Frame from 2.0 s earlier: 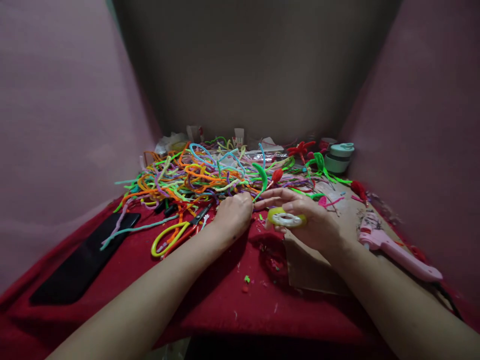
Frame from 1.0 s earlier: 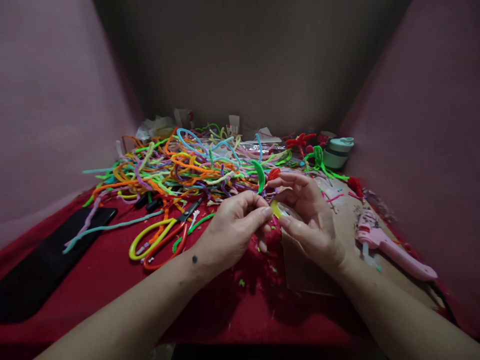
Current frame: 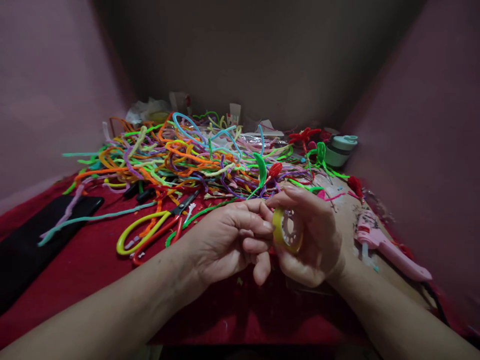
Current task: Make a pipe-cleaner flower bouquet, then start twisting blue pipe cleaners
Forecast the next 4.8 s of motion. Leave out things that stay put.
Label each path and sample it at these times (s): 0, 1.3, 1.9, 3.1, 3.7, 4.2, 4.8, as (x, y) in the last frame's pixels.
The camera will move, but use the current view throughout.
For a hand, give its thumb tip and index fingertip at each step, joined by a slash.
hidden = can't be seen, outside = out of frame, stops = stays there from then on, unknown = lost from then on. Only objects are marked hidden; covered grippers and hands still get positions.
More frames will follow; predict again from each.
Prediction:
yellow tape roll: (287, 230) (283, 235) (282, 233) (279, 233) (279, 227) (279, 224) (278, 222)
right hand: (279, 251)/(293, 193) (276, 258)/(293, 200) (275, 256)/(291, 197) (275, 253)/(290, 194) (275, 244)/(293, 186) (273, 240)/(289, 184) (270, 238)/(288, 183)

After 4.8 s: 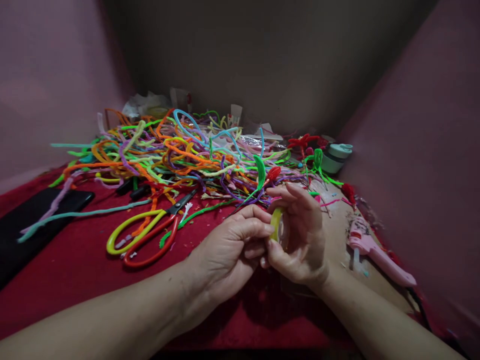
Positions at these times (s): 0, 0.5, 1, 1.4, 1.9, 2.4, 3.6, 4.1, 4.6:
yellow tape roll: (278, 226) (289, 225) (276, 211) (288, 227) (285, 231) (289, 229) (286, 239) stops
left hand: (272, 232)/(266, 224) (276, 218)/(281, 210) (268, 221)/(271, 228) (293, 244)/(286, 238) (291, 241)/(286, 239) (298, 246)/(291, 239) (299, 245)/(286, 248) (297, 244)/(287, 245) (291, 230)/(286, 229)
right hand: (269, 241)/(290, 187) (296, 227)/(284, 171) (284, 203)/(277, 206) (288, 191)/(288, 213) (284, 197)/(290, 216) (283, 197)/(288, 213) (285, 200)/(291, 227) (284, 198)/(293, 225) (285, 198)/(291, 221)

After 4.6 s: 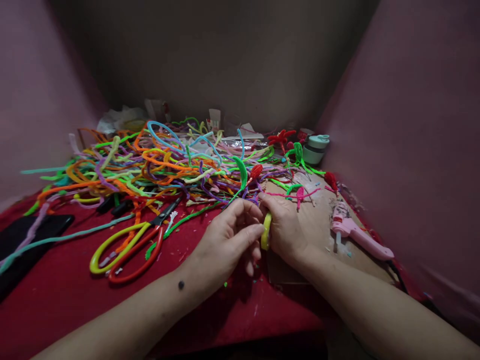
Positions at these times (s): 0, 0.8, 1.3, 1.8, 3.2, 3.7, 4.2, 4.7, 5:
yellow tape roll: (266, 231) (260, 237) (260, 237) (262, 236) (293, 239) stops
red pipe-cleaner bud with green leaf: (251, 177) (251, 177) (251, 177) (251, 177) (260, 155) (226, 182) (238, 176) (249, 170) (224, 161)
left hand: (266, 225)/(263, 225) (259, 214)/(254, 234) (262, 232)/(259, 246) (258, 242)/(260, 242) (244, 209)/(239, 211) (245, 211)/(249, 200) (238, 197)/(232, 177) (252, 213)/(245, 221) (239, 198)/(236, 209)
right hand: (262, 195)/(269, 216) (255, 199)/(257, 221) (259, 197)/(265, 222) (264, 191)/(266, 219) (248, 181)/(246, 192) (238, 211)/(235, 225) (242, 204)/(246, 216) (247, 197)/(248, 208) (281, 172)/(271, 169)

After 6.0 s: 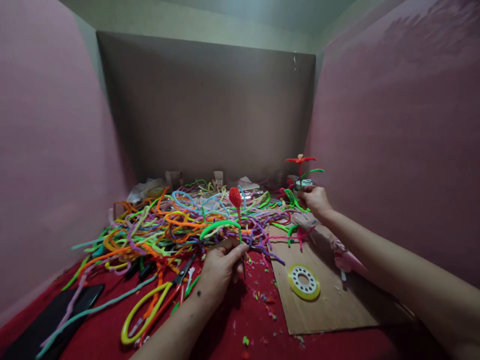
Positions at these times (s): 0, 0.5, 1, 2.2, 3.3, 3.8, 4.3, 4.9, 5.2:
red pipe-cleaner bud with green leaf: (238, 214) (237, 212) (246, 211) (248, 210) (245, 213) (253, 215) (253, 217) (244, 212) (251, 216)
red open-petal pipe-cleaner flower: (301, 167) (255, 198) (264, 203) (266, 208) (271, 208) (277, 212) (276, 216) stops
left hand: (249, 243)/(246, 258) (249, 244)/(242, 257) (252, 249)/(248, 260) (255, 250)/(252, 262) (254, 254)/(255, 255) (251, 259)/(256, 265) (252, 258)/(252, 273) (252, 251)/(251, 262) (255, 254)/(254, 271)
right hand: (294, 190)/(296, 194) (246, 243)/(252, 241) (251, 241)/(249, 245) (254, 248)/(252, 251) (254, 247)/(252, 246) (255, 251)/(251, 254) (254, 251)/(248, 254) (255, 251)/(248, 248) (253, 253)/(245, 247)

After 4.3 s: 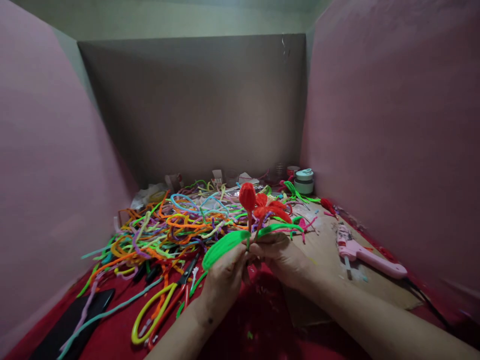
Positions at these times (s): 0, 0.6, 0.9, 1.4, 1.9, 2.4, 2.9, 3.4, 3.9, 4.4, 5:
red pipe-cleaner bud with green leaf: (249, 214) (239, 210) (247, 213) (245, 211) (244, 209) (242, 207) (222, 202) (212, 202) (203, 201) (210, 197) (217, 199)
red open-petal pipe-cleaner flower: (269, 212) (266, 212) (266, 214) (262, 212) (259, 209) (260, 209) (236, 197) (223, 194) (216, 192) (230, 189) (237, 191)
pink pipe-cleaner flower: hidden hidden hidden hidden hidden hidden (292, 186) (292, 166) (267, 190) (241, 226) (248, 226)
left hand: (251, 255)/(252, 270) (250, 248)/(250, 259) (253, 251)/(254, 268) (254, 253)/(254, 266) (252, 250)/(251, 268) (250, 249)/(251, 259) (239, 241)/(241, 253) (233, 236)/(239, 247) (229, 235)/(234, 244) (235, 239)/(239, 243) (236, 242)/(242, 246)
right hand: (251, 248)/(246, 251) (251, 248)/(246, 246) (250, 251)/(242, 245) (249, 248)/(247, 252) (249, 247)/(247, 255) (247, 248)/(242, 248) (298, 195)/(302, 193) (292, 187)/(294, 191) (254, 237)/(257, 242) (249, 258)/(243, 263) (245, 269)/(245, 271)

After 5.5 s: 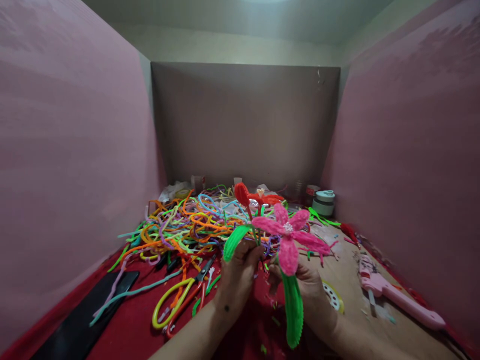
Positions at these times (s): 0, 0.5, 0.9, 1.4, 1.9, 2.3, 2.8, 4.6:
red pipe-cleaner bud with green leaf: (246, 206) (250, 209) (253, 214) (245, 210) (239, 211) (253, 216) (256, 218) hidden
red open-petal pipe-cleaner flower: (262, 200) (266, 203) (267, 205) (259, 203) (255, 202) (279, 211) (285, 215) hidden
pink pipe-cleaner flower: (288, 233) (290, 220) (297, 221) (291, 223) (303, 227) (318, 235) (323, 233) (315, 229)
left hand: (262, 249)/(263, 255) (264, 251)/(265, 259) (264, 257)/(266, 264) (264, 252)/(260, 262) (264, 248)/(259, 260) (269, 256)/(267, 268) (274, 261)/(269, 272) unknown
right hand: (272, 269)/(271, 270) (270, 259)/(273, 264) (271, 258)/(272, 264) (271, 259)/(271, 264) (274, 258)/(275, 266) (274, 257)/(273, 261) (280, 256)/(276, 254) (280, 255)/(276, 258)

